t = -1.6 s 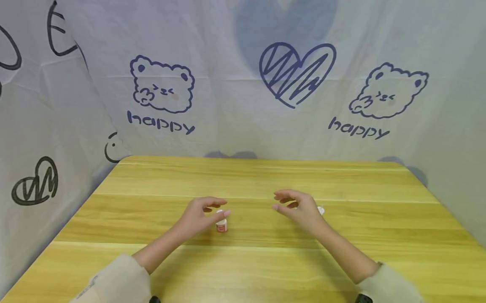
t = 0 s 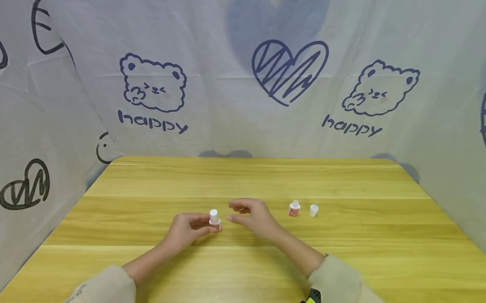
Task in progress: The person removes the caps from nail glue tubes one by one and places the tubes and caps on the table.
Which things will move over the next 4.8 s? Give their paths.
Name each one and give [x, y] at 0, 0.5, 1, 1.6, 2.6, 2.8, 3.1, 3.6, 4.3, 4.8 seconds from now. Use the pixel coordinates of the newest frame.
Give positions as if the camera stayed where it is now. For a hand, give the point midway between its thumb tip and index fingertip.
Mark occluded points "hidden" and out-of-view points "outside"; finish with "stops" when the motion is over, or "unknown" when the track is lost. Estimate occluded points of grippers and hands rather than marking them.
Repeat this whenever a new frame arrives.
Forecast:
right hand: [227, 207] [219, 207] [213, 210] stops

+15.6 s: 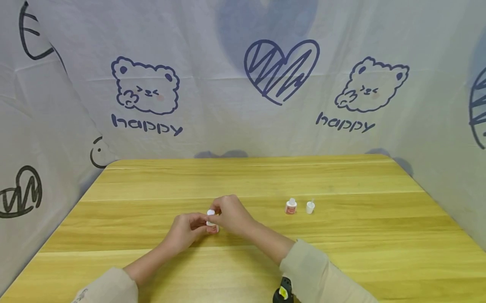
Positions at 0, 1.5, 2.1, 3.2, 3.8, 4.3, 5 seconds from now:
white nail glue cap with brush: [211, 215] [211, 215] [210, 213] [213, 212] [217, 211] [220, 212] [226, 217]
right hand: [208, 215] [210, 216] [208, 213] [209, 212] [214, 209] [219, 210] [221, 218]

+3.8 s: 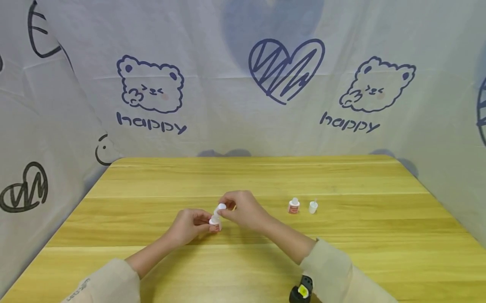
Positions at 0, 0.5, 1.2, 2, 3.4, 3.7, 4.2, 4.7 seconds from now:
white nail glue cap with brush: [220, 210] [223, 210] [229, 216] [234, 218] [236, 221] stops
right hand: [218, 208] [223, 208] [224, 217] [227, 218] [233, 220] [232, 222] [232, 221] [236, 219]

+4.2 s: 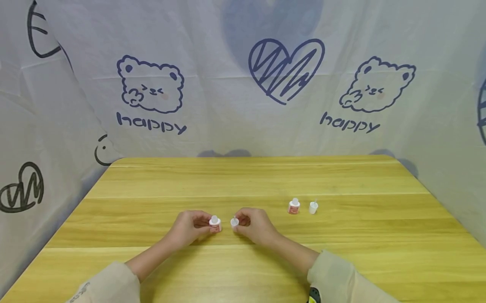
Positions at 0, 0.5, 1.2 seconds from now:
left hand: [216, 221] [216, 220] [207, 201]
right hand: [232, 221] [236, 219] [270, 193]

